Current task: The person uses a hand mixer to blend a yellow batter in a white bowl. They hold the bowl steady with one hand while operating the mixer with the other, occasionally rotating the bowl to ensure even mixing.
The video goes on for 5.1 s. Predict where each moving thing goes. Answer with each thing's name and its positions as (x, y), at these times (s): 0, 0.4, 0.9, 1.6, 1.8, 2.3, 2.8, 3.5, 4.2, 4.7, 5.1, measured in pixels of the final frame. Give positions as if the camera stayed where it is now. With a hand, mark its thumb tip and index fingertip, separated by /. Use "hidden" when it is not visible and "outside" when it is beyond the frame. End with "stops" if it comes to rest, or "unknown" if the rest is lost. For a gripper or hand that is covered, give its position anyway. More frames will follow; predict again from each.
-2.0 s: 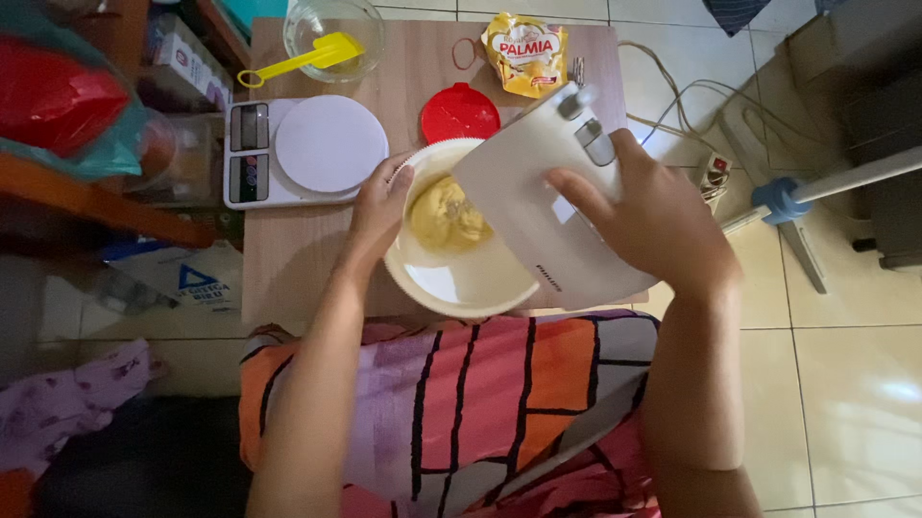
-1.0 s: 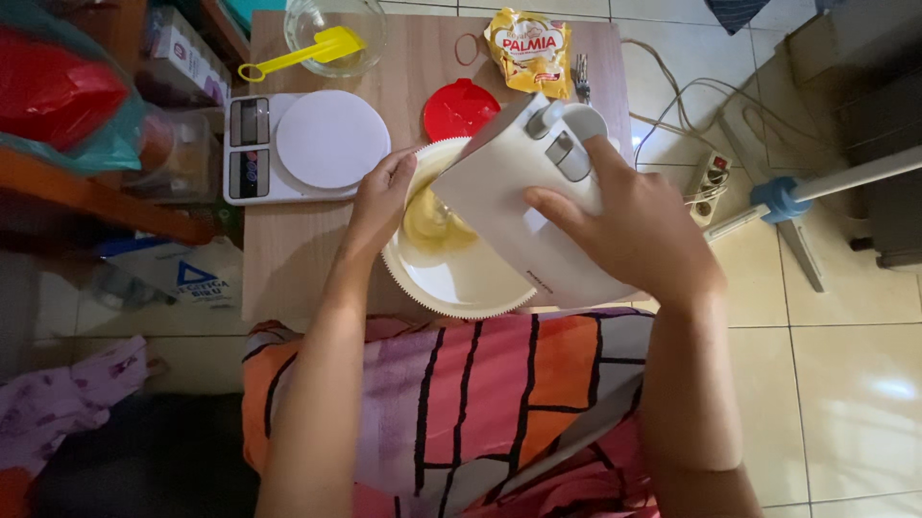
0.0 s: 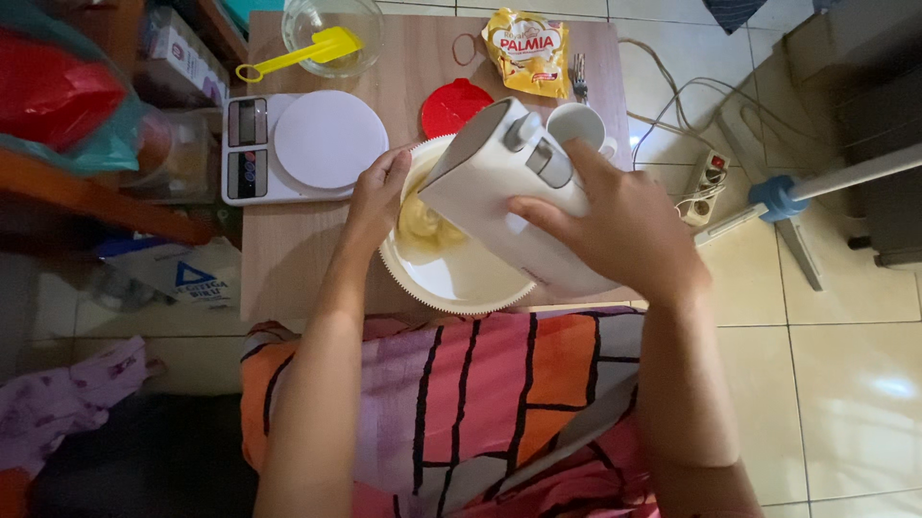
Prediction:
white electric hand mixer: (516, 199) (511, 199) (507, 200) (498, 204) (496, 205) (491, 208) (492, 207) (492, 212) (535, 209) (543, 211) (554, 213)
white plastic mixing bowl: (460, 227) (459, 225) (460, 224) (461, 226) (459, 226) (459, 225) (459, 225) (459, 227) (423, 261) (432, 248) (439, 226)
left hand: (404, 152)/(422, 145) (404, 152)/(421, 144) (403, 150)/(423, 146) (402, 150)/(424, 145) (400, 150)/(423, 145) (400, 150)/(422, 144) (401, 149)/(425, 144) (399, 149)/(423, 144) (369, 247)/(355, 293) (350, 200)/(331, 217) (358, 159)/(356, 157)
right hand: (512, 207)/(556, 157) (508, 215)/(558, 172) (509, 223)/(549, 165) (508, 238)/(534, 167) (503, 243)/(528, 163) (499, 248)/(528, 186) (503, 248)/(535, 191) (505, 262)/(527, 181) (529, 199)/(575, 156) (536, 207)/(588, 190) (543, 217)/(595, 183)

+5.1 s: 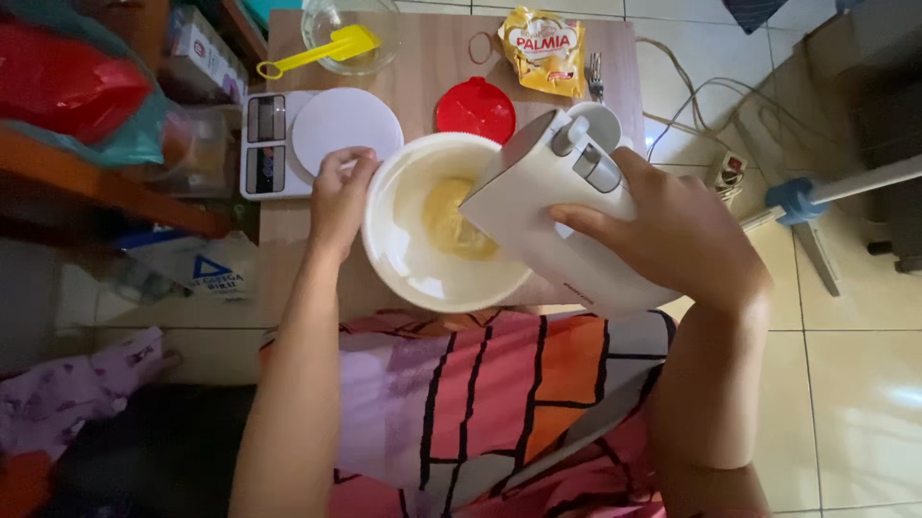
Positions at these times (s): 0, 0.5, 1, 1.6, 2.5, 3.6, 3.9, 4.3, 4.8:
white electric hand mixer: (565, 211) (567, 215) (567, 213) (549, 225) (532, 219) (558, 191) (559, 183) (556, 180) (551, 182)
white plastic mixing bowl: (449, 223) (435, 212) (459, 218) (462, 242) (473, 234) (473, 230) (478, 221) stops
left hand: (372, 156)/(370, 154) (376, 194)/(350, 201) (380, 180)/(382, 187) (368, 228)/(388, 203) (385, 206)/(398, 185) (388, 219)/(398, 212) (399, 175)/(408, 168) (413, 165)/(422, 159) (419, 160)/(430, 153)
right hand: (554, 215)/(607, 182) (562, 204)/(605, 194) (564, 199)/(616, 184) (543, 218)/(593, 196) (519, 242)/(560, 161) (549, 181)/(606, 168) (552, 171)/(612, 167) (547, 184)/(577, 131) (541, 189)/(572, 128)

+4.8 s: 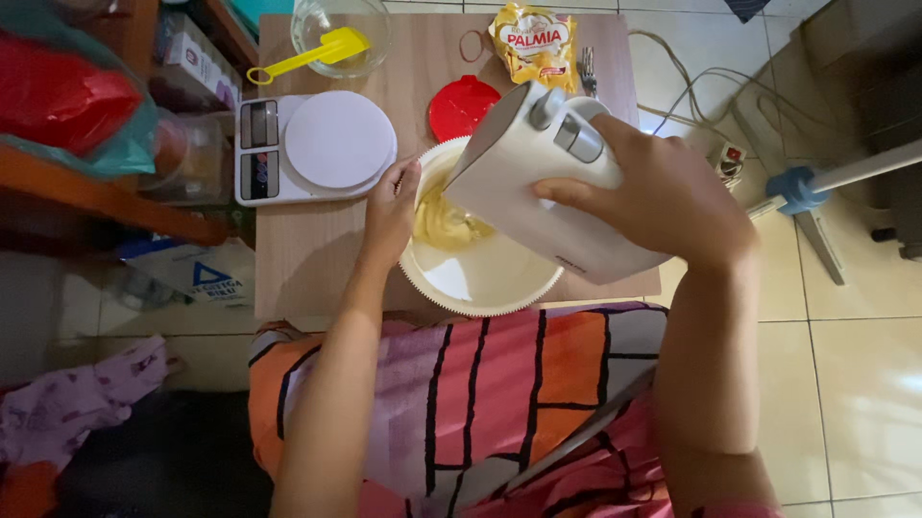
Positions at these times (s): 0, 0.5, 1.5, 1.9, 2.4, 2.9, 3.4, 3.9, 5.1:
white electric hand mixer: (545, 183) (539, 183) (517, 199) (515, 201) (513, 206) (524, 205) (551, 192) (565, 180) (564, 159)
white plastic mixing bowl: (480, 227) (480, 227) (481, 229) (483, 229) (482, 228) (476, 228) (463, 224) (465, 211) (474, 214)
left hand: (414, 164)/(425, 156) (413, 163)/(424, 159) (403, 159)/(414, 153) (403, 158)/(421, 153) (402, 158)/(418, 156) (376, 174)/(404, 172) (390, 248)/(375, 238) (386, 181)/(387, 169) (402, 161)/(407, 154)
right hand: (535, 191)/(565, 128) (534, 204)/(568, 134) (527, 237)/(540, 160) (531, 244)/(536, 169) (533, 252)/(539, 179) (525, 234)/(556, 165) (547, 186)/(579, 151) (566, 168)/(602, 161) (564, 134)/(643, 154)

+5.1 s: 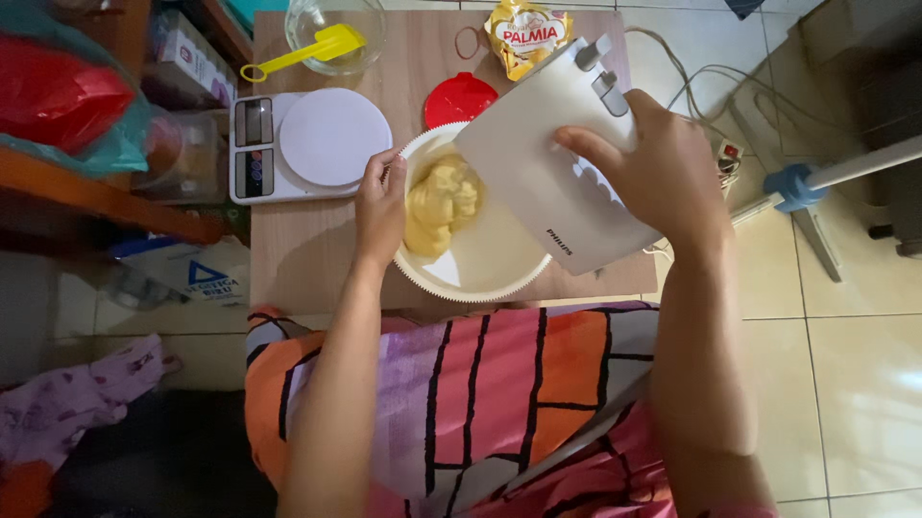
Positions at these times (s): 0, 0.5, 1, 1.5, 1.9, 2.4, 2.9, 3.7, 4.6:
white electric hand mixer: (559, 158) (549, 156) (545, 153) (547, 153) (546, 162) (549, 175) (570, 155) (573, 154) (539, 169)
white plastic mixing bowl: (470, 213) (468, 213) (468, 210) (468, 212) (464, 210) (460, 208) stops
left hand: (397, 160)/(403, 154) (399, 159)/(405, 149) (397, 160)/(405, 149) (401, 155)/(412, 149) (398, 156)/(408, 142) (421, 260)/(379, 242) (379, 208)/(367, 184) (384, 158)/(387, 136) (388, 149)/(390, 136)
right hand: (558, 133)/(637, 153) (547, 137)/(625, 146) (546, 131)/(616, 148) (550, 131)/(614, 126) (539, 142)/(609, 131) (537, 152)/(605, 167) (572, 121)/(632, 143) (571, 130)/(645, 146) (512, 176)/(571, 145)

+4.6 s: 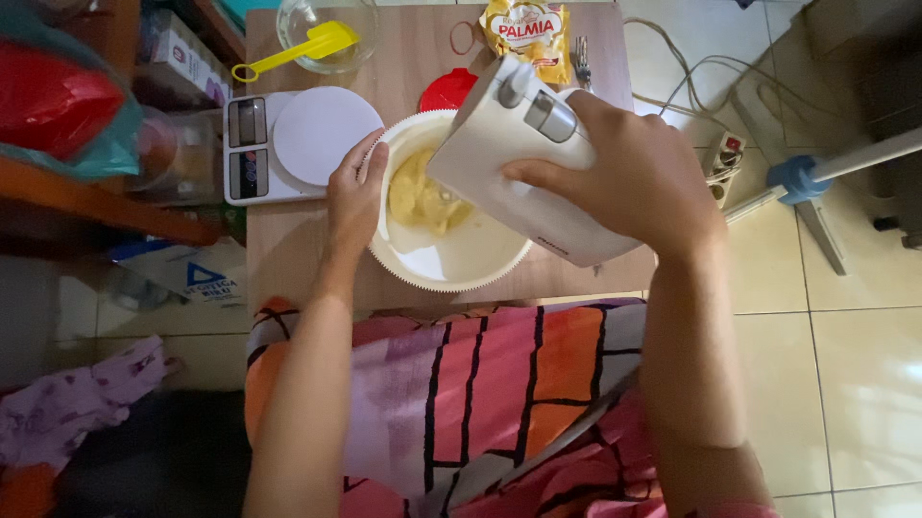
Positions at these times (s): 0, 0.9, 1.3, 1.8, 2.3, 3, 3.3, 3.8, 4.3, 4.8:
white electric hand mixer: (533, 164) (544, 156) (603, 154) (578, 147) (573, 134) (544, 140) (517, 156) (494, 183) (520, 168) (537, 158)
left hand: (381, 146)/(384, 132) (372, 192)/(361, 171) (385, 166)/(380, 143) (386, 158)/(388, 139) (388, 154)/(391, 138) (381, 147)/(392, 136) (372, 142)/(398, 131) (380, 223)/(375, 228) (366, 227)/(367, 219) (360, 190)/(352, 180)
right hand: (505, 172)/(566, 139) (540, 158)/(602, 154) (626, 166)/(661, 169) (584, 147)/(620, 148) (587, 118)/(616, 121) (554, 136)/(574, 130) (509, 166)/(534, 139) (471, 191)/(522, 180) (510, 153)/(546, 175) (544, 136)/(551, 148)

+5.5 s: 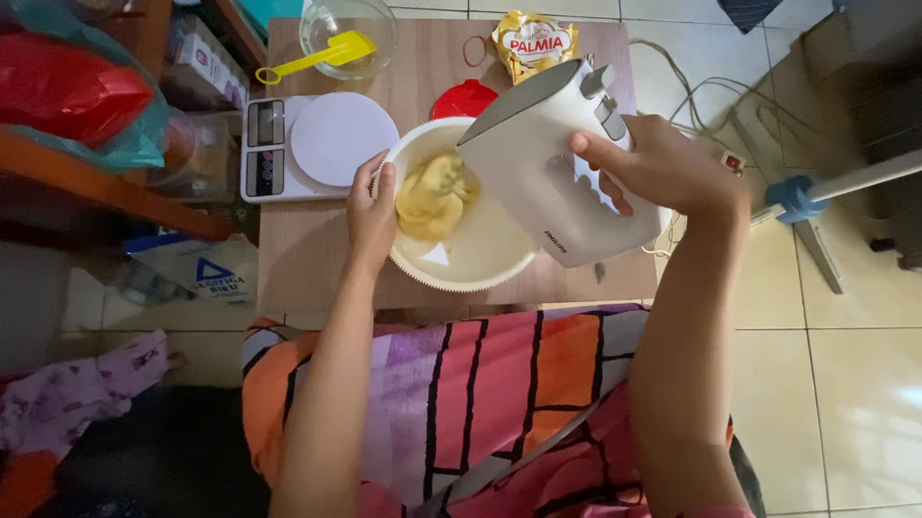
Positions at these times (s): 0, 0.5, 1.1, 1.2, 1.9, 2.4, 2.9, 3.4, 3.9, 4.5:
white electric hand mixer: (558, 165) (565, 169) (557, 173) (557, 173) (562, 174) (568, 173) (577, 173) (585, 173) (582, 172) (578, 168)
white plastic mixing bowl: (460, 204) (463, 215) (466, 223) (467, 222) (458, 213) (446, 208) (452, 207) (463, 213) stops
left hand: (388, 163)/(387, 151) (394, 152)/(402, 147) (405, 152)/(413, 149) (407, 150)/(415, 147) (399, 250)/(370, 237) (363, 211)/(355, 197) (369, 186)/(367, 168) (390, 167)/(395, 151) (395, 166)/(400, 152) (397, 166)/(403, 152)
right hand: (572, 140)/(598, 186) (581, 151)/(608, 181) (562, 168)/(614, 211) (560, 169)/(615, 210) (558, 158)/(595, 193) (582, 153)/(612, 187) (590, 146)/(618, 185) (588, 142)/(659, 211) (587, 142)/(642, 194) (586, 132)/(623, 178)

